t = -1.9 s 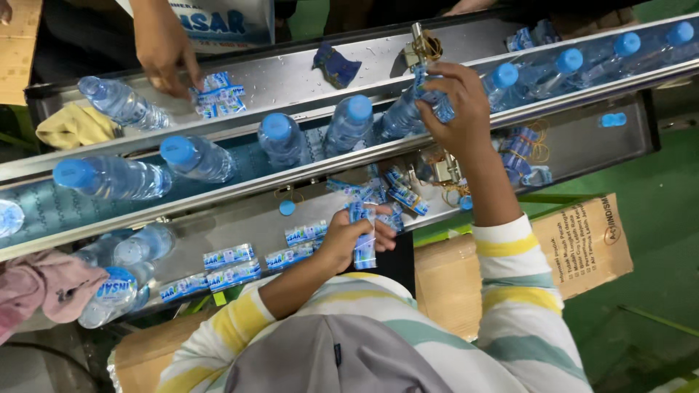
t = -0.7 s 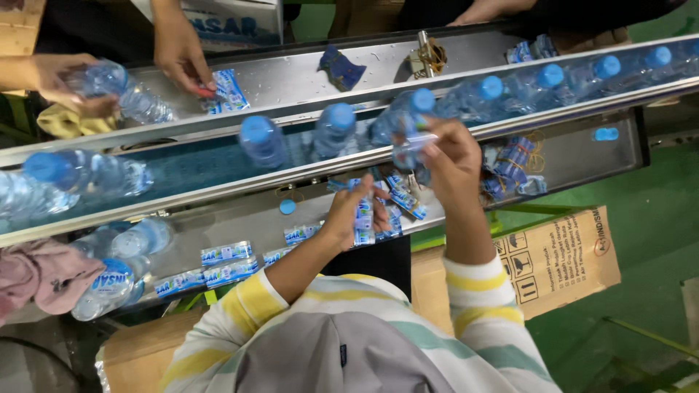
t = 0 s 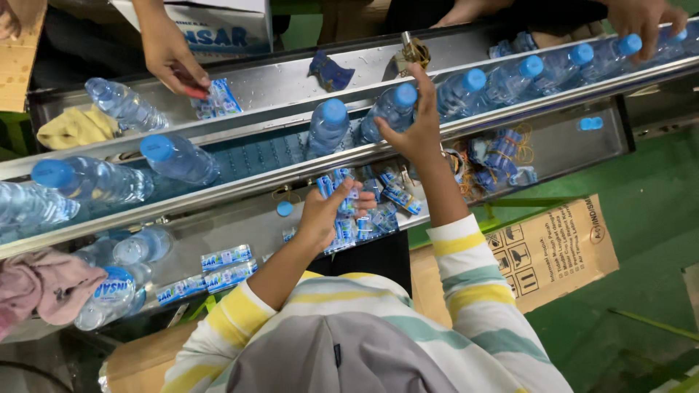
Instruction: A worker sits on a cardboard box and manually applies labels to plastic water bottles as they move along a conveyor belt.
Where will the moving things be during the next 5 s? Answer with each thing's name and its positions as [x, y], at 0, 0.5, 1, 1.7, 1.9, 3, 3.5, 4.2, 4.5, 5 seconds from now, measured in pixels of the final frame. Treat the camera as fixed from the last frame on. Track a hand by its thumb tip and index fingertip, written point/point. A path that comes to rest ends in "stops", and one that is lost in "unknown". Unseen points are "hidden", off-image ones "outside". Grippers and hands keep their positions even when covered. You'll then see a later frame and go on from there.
stack of blue bottle labels: [341, 199] [359, 210] [352, 201] [343, 214] [338, 219] [340, 213] [349, 213] [325, 200] [335, 216] [332, 202]
blue label sleeve: hidden hidden hidden hidden hidden [380, 148] [332, 98] hidden hidden hidden
left hand: [352, 179]/[361, 188] [368, 180]/[378, 195] [368, 201]/[370, 183] [346, 180]/[366, 197] [348, 210]/[361, 197] [343, 185]/[360, 201] [359, 216]/[367, 196] [337, 190]/[334, 195] [338, 191]/[354, 196] [347, 187]/[349, 192]
right hand: [378, 116]/[413, 73] [408, 150]/[411, 146] [403, 108]/[436, 67] [386, 120]/[395, 116] [379, 100]/[387, 97] [397, 155]/[390, 156] [332, 118]/[332, 116] [357, 182]/[374, 160] [376, 125]/[380, 124] [378, 146]/[422, 111]

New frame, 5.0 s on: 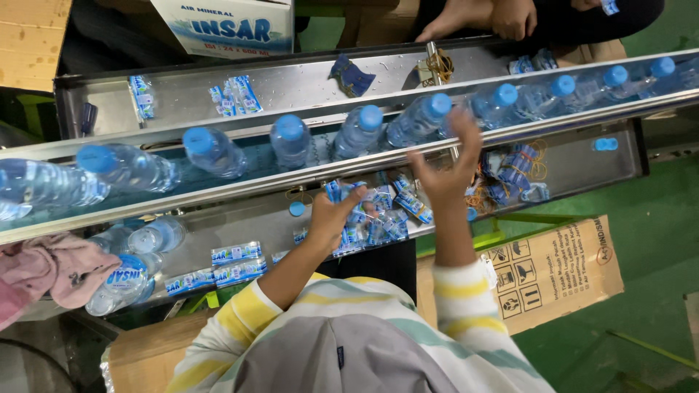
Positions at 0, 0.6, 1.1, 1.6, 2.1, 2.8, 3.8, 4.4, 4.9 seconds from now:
stack of blue bottle labels: [345, 205] [339, 223] [360, 228] [371, 225] [375, 222] [380, 224] [366, 228] [361, 204] [364, 225]
left hand: [362, 191]/[362, 196] [344, 215]/[355, 201] [367, 225]/[379, 199] [381, 218]/[386, 195] [386, 209]/[381, 186] [393, 194]/[397, 216] [377, 228]/[387, 209] [375, 181]/[376, 205] [373, 205]/[382, 222]
right hand: [397, 152]/[445, 121] [351, 118]/[345, 115] [411, 102]/[409, 101] [454, 108]/[456, 111] [502, 93]/[501, 91] [523, 96]/[591, 79] [392, 111]/[402, 106] [422, 117]/[488, 88] [412, 146]/[418, 145]

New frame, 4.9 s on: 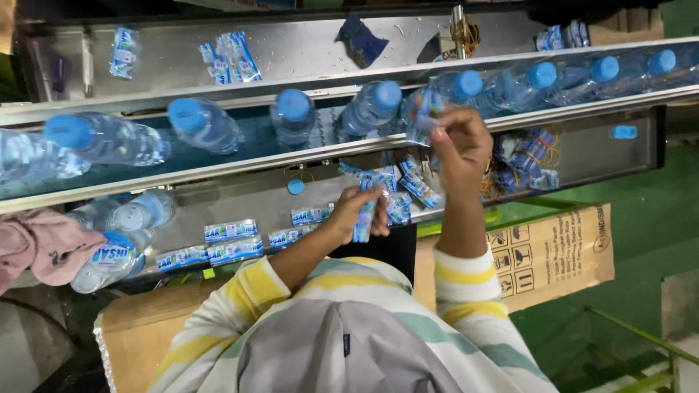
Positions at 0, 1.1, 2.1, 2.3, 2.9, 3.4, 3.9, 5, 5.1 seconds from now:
stack of blue bottle labels: [366, 210] [358, 183] [349, 206] [352, 194] [356, 195] [351, 206] [392, 181] [407, 171] [410, 174]
blue label sleeve: hidden hidden hidden hidden [437, 103] [457, 88] hidden hidden hidden
left hand: [377, 189]/[385, 208] [376, 165]/[369, 181] [355, 200]/[362, 180] [370, 181]/[373, 176] [364, 161]/[381, 178] [361, 203]/[377, 198] [412, 181]/[403, 185] [427, 157]/[426, 165] [433, 158]/[431, 166]
right hand: [428, 132]/[435, 131] [424, 153]/[471, 140] [428, 99]/[517, 51] [439, 97]/[543, 69] [441, 115]/[446, 119] [444, 86]/[453, 74] [413, 191]/[420, 179] [496, 93]/[595, 54] [490, 97]/[586, 50]

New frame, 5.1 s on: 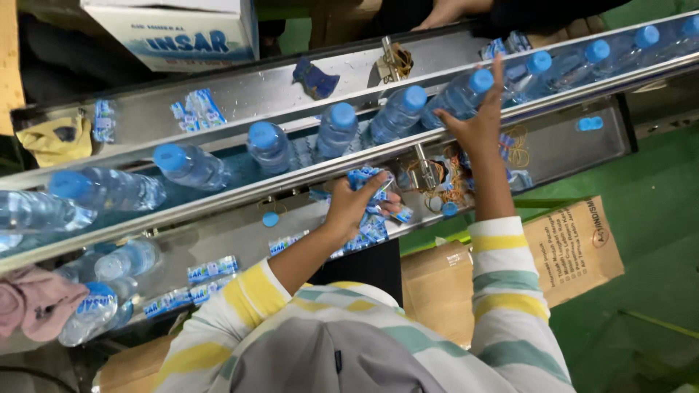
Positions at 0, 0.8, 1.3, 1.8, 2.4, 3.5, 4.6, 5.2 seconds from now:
stack of blue bottle labels: [370, 190] [369, 209] [371, 183] [343, 212] [350, 197] [358, 186] [331, 189] [333, 212]
left hand: [387, 172]/[391, 180] [376, 197]/[377, 196] [388, 171]/[380, 181] [346, 182]/[366, 196] [360, 186]/[358, 185] [374, 173]/[380, 174] [343, 177]/[346, 180] [337, 189]/[351, 196]
right hand: [438, 108]/[508, 54] [413, 103]/[426, 92] [385, 182]/[396, 173] [377, 108]/[381, 97] [415, 107]/[472, 53] [394, 125]/[440, 64] [370, 125]/[407, 77] [328, 144]/[337, 140]

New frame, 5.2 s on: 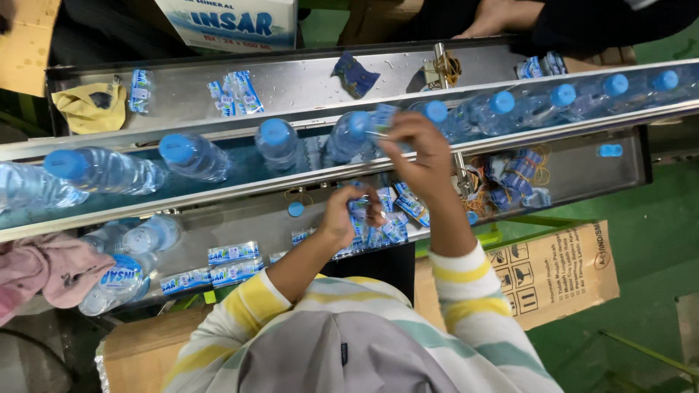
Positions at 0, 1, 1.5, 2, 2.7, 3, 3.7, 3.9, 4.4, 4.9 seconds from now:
stack of blue bottle labels: [304, 236] [304, 236] [304, 236] [304, 236] [304, 236] [304, 236] [301, 233] [301, 231] [308, 234] [352, 215]
left hand: [365, 187]/[377, 196] [366, 191]/[377, 203] [364, 171]/[371, 177] [372, 198]/[385, 196] [238, 230]/[245, 223] [296, 236]/[305, 228] [290, 233]/[291, 225] [294, 234]/[292, 224] [304, 233]/[295, 229] [349, 249]/[330, 201]
right hand: [376, 143]/[385, 140] [403, 138]/[411, 136] [408, 139]/[471, 112] [418, 126]/[424, 134] [502, 136]/[548, 130] [352, 223]/[349, 212] [323, 228]/[322, 212] [320, 235]/[325, 225] [321, 236]/[323, 224] [357, 226]/[360, 216]

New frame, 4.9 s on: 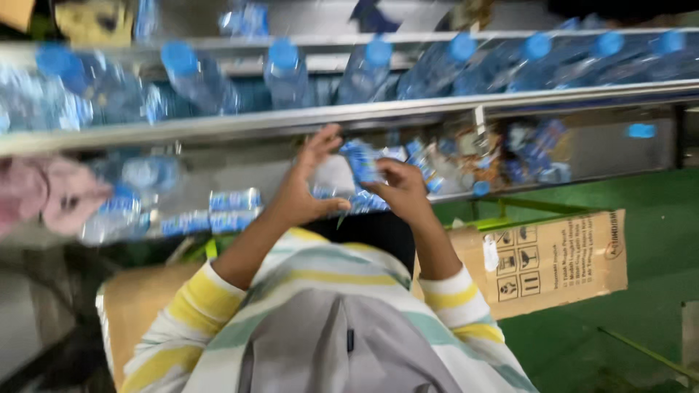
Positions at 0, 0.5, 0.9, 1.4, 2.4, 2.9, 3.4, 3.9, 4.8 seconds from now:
stack of blue bottle labels: [362, 164] [427, 112] [436, 110] [454, 98] [419, 112] [406, 114] [390, 139] [397, 120] [413, 133]
blue label sleeve: hidden [428, 134] [503, 34] hidden hidden hidden hidden hidden hidden
left hand: [356, 200]/[339, 148] [425, 141]/[420, 133] [429, 110]/[439, 130] [455, 114]/[453, 118] [434, 125]/[438, 118] [426, 115]/[419, 134] [395, 140]/[409, 138] [412, 132]/[415, 139] [413, 125]/[424, 146]
right hand: [365, 182]/[370, 171] [432, 143]/[443, 129] [483, 57]/[491, 56] [491, 60]/outside [464, 67]/[514, 12] [467, 98]/[514, 71] [451, 44]/[459, 46] [484, 54]/[516, 19] [476, 73]/[487, 75]

